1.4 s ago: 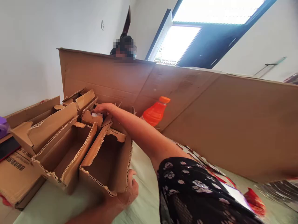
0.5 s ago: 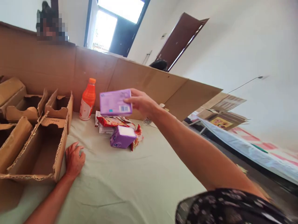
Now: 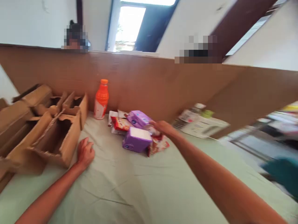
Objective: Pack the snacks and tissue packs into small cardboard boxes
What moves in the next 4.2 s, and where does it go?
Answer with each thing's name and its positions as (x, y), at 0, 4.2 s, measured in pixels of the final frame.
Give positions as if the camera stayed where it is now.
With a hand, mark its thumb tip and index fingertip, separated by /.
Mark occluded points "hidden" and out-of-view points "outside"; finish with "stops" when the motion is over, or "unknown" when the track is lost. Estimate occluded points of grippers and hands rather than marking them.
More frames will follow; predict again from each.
purple tissue pack: (140, 119) (168, 117)
left hand: (96, 148)/(96, 145) (87, 83)/(84, 90)
right hand: (147, 120)/(155, 128) (102, 174)/(96, 171)

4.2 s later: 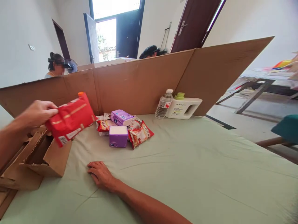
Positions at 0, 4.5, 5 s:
large red snack bag: (71, 120) (114, 125) (114, 125)
right hand: (91, 176)/(87, 175) (94, 179)/(91, 179) (37, 192)/(42, 179)

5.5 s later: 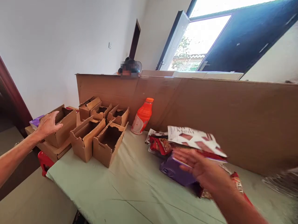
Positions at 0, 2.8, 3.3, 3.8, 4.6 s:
white Super Meal pouch: (196, 141) (162, 130) (162, 130) (162, 130) hidden
clear and red rice cracker bag: hidden (92, 97) hidden hidden (212, 129)
left hand: (62, 124)/(60, 112) (92, 100)/(89, 97) unknown
right hand: (181, 146)/(178, 150) (126, 156)/(121, 160) (125, 157)/(121, 160) (126, 155)/(120, 153) unknown

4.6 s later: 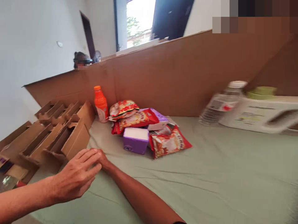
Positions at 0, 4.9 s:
clear and red rice cracker bag: (123, 110) (186, 117)
left hand: (90, 172)/(100, 166) outside/(75, 201)

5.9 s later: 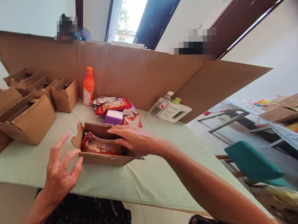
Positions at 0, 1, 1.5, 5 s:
small cardboard box with flaps: (106, 146) (112, 141) (111, 141) (201, 125)
small cardboard box with torn edges: (29, 119) (29, 119) (29, 119) (94, 151)
left hand: (78, 156)/(82, 152) (88, 153)/(88, 153) (91, 142)/(88, 131) (61, 161)/(73, 161)
right hand: (116, 139)/(106, 133) (147, 141)/(138, 138) (136, 139)/(127, 138) (135, 155)/(128, 150)

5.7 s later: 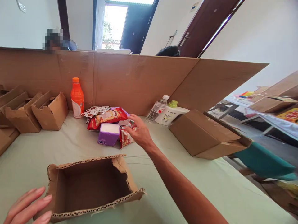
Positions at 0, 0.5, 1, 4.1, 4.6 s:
large red snack bag: (109, 117) (112, 111) (105, 181) hidden hidden
small cardboard box with torn edges: (92, 187) (92, 187) (99, 200) hidden hidden
right hand: (126, 127)/(124, 116) (124, 110)/(120, 111) (131, 183)/(145, 195) (124, 121)/(120, 122) (95, 112)/(93, 113)

